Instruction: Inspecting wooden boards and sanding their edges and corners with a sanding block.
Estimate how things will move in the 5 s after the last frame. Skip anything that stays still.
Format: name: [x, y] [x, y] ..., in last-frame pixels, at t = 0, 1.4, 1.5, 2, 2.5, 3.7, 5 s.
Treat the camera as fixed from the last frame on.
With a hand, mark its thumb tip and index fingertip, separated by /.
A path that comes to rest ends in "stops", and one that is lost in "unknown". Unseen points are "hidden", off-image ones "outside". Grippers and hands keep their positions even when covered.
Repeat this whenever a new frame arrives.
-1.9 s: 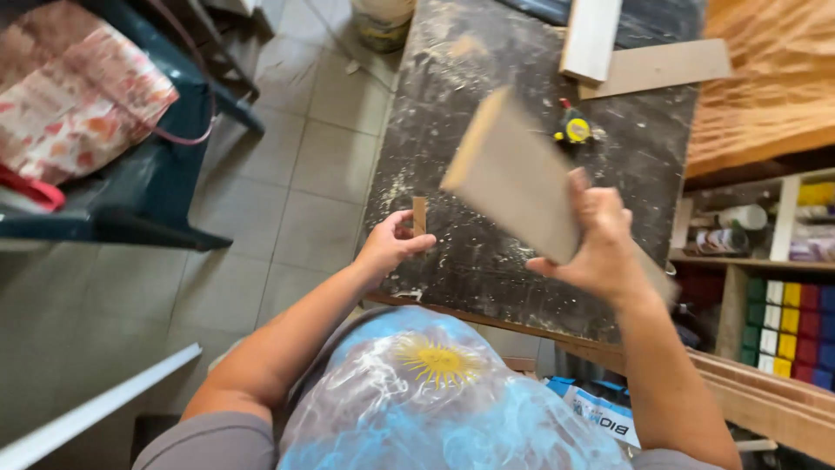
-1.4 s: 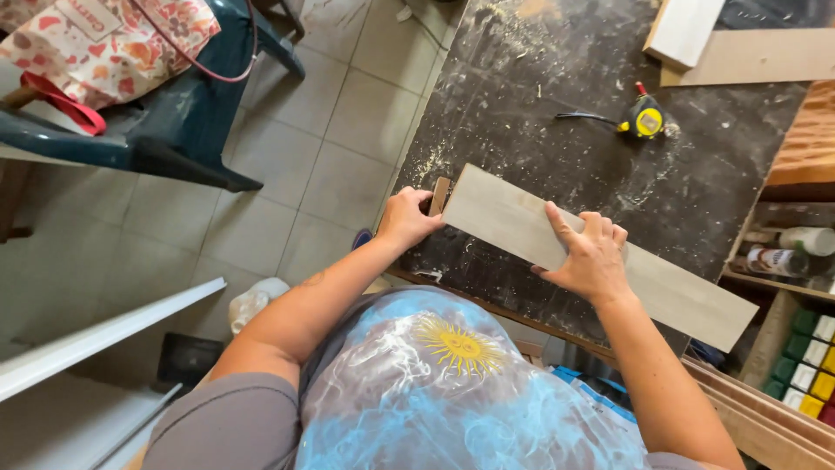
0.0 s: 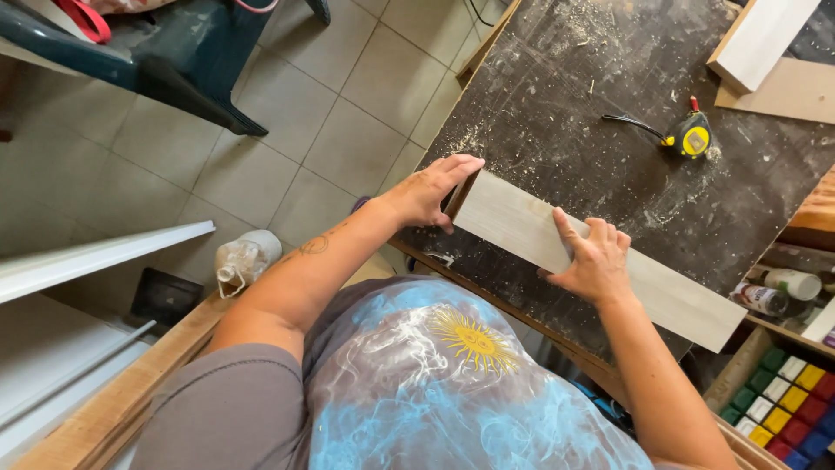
small wooden block: [461, 195] [469, 196] [472, 196] [478, 193] [475, 194] [476, 184] [463, 177]
pale wooden board: [594, 258] [569, 238] [570, 240] [569, 232] [571, 230] [576, 229] [575, 249]
left hand: [446, 237]/[481, 167] [455, 230]/[481, 163] [457, 230]/[482, 164] [460, 228]/[484, 164] [458, 227]/[482, 164] [476, 227]/[473, 185] [446, 209]/[463, 192]
right hand: [543, 277]/[556, 213] [457, 230]/[480, 162] [457, 230]/[478, 162] [457, 228]/[476, 162] [458, 228]/[478, 162] stops

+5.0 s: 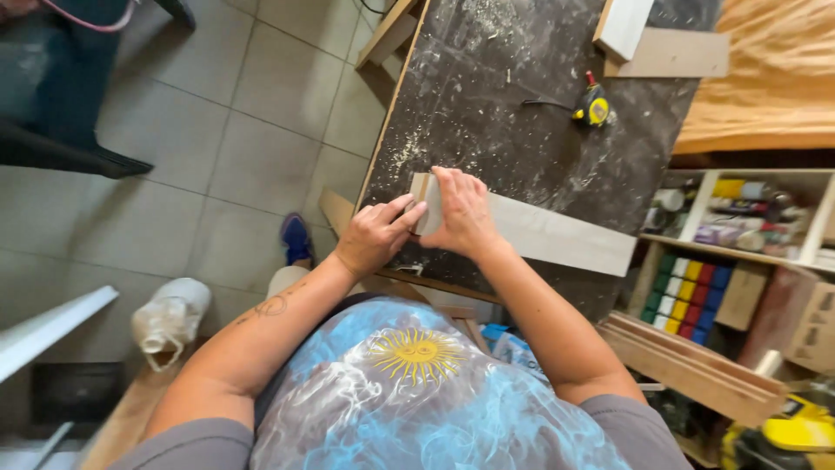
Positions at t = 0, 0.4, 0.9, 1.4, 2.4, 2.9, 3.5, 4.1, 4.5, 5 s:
pale wooden board: [528, 231] [527, 230] [527, 230] [527, 230] [542, 234] [560, 242] [556, 242] [563, 240] [586, 243] [563, 243]
long whitish wooden board: [626, 23] [626, 23] [626, 23] [650, 9] [718, 221] [679, 249] [643, 201] [625, 191] [640, 177] [640, 177]
left hand: [409, 226]/[425, 206] [393, 229]/[407, 201] [353, 262]/[347, 240] [498, 267]/[502, 227] [496, 259]/[539, 201] [504, 259]/[553, 205] [505, 258]/[550, 207] [512, 263]/[555, 207] [510, 257]/[523, 218] [526, 268]/[556, 216]
right hand: [427, 242]/[434, 168] [426, 228]/[463, 154] [600, 37]/[630, 46] [579, 12]/[651, 20] [670, 297]/[684, 297] [620, 337]/[646, 352] [586, 325]/[613, 338] [581, 312]/[619, 311] [597, 267]/[627, 262] [567, 106]/[600, 88]

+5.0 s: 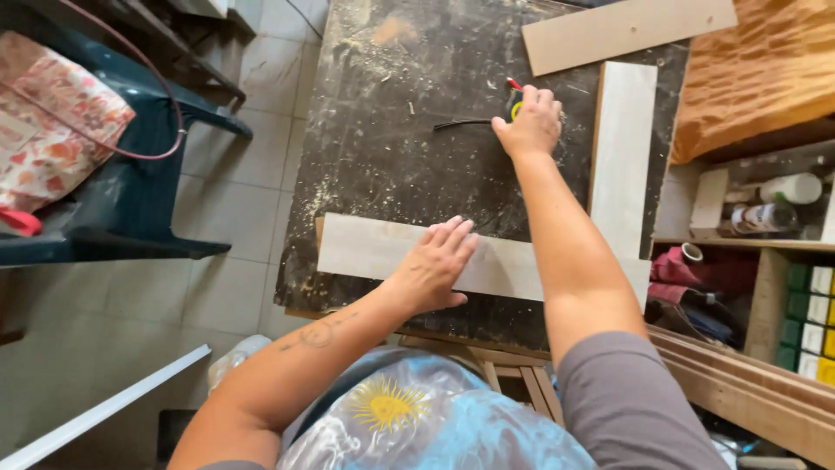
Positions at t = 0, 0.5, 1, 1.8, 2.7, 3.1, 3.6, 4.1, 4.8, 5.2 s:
small wooden block: [320, 230] [320, 230] [320, 230] [320, 230] [320, 230] [320, 230] [341, 234] [360, 238] [374, 236] [374, 236]
pale wooden board: [483, 265] [487, 260] [517, 258] [509, 260] [478, 272] [458, 272] [376, 266] [333, 263] [317, 261] [316, 263]
yellow and black tape measure: [519, 107] [613, 171] [666, 337] [634, 319] hidden hidden hidden hidden hidden hidden
left hand: [460, 299]/[474, 237] [476, 293]/[517, 234] [484, 288]/[525, 229] [481, 291]/[522, 232] [493, 305]/[522, 251] [430, 299]/[408, 226] [354, 274]/[328, 206] [349, 266]/[354, 204] [362, 266]/[367, 202] [362, 268]/[368, 203]
right hand: [495, 118]/[527, 90] [597, 185]/[622, 159] [651, 334]/[687, 328] [605, 307]/[679, 303] [612, 342]/[628, 265] [506, 322]/[524, 241] [343, 278]/[334, 200] [340, 274]/[329, 205] [332, 272]/[323, 208] [330, 274]/[323, 210]

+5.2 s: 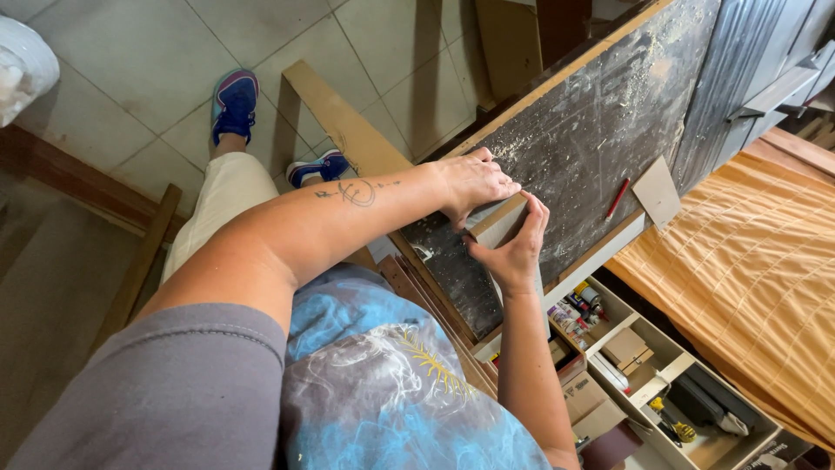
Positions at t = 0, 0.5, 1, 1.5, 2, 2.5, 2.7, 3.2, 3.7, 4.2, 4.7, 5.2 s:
pale wooden board: [519, 264] [519, 264] [521, 265] [524, 268] [523, 269] [524, 271] [527, 272] [539, 282] [543, 283] [541, 285] [545, 284] [557, 326]
left hand: [453, 226]/[516, 187] [452, 227]/[516, 187] [452, 229]/[516, 186] [452, 230]/[517, 188] [454, 228]/[516, 187] [454, 228]/[518, 188] [455, 233]/[520, 191] [499, 206]/[510, 201] [505, 205]/[511, 199] [504, 207]/[510, 200] [461, 236]/[485, 209] [458, 227]/[484, 207]

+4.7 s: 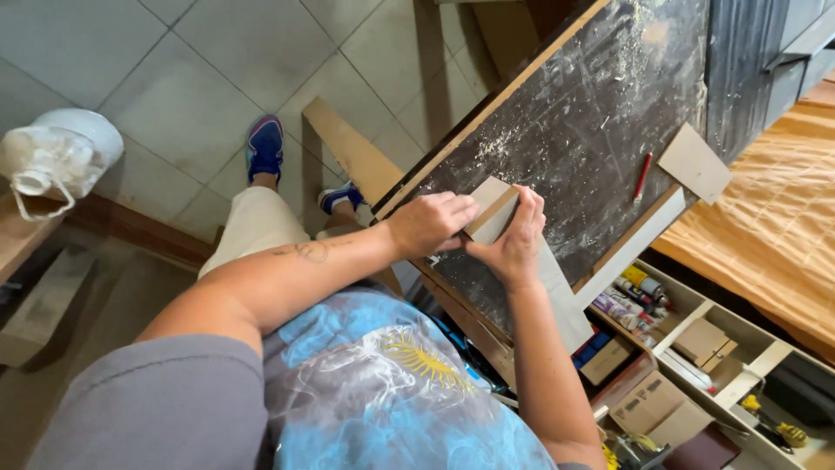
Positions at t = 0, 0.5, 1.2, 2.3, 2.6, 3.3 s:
pale wooden board: [545, 277] [559, 307] [527, 254] hidden hidden hidden
left hand: [463, 239]/[480, 210] [459, 231]/[479, 208] [316, 149]/[322, 117] outside outside unknown
right hand: [464, 243]/[517, 189] [464, 240]/[517, 190] [457, 235]/[510, 179] outside outside unknown

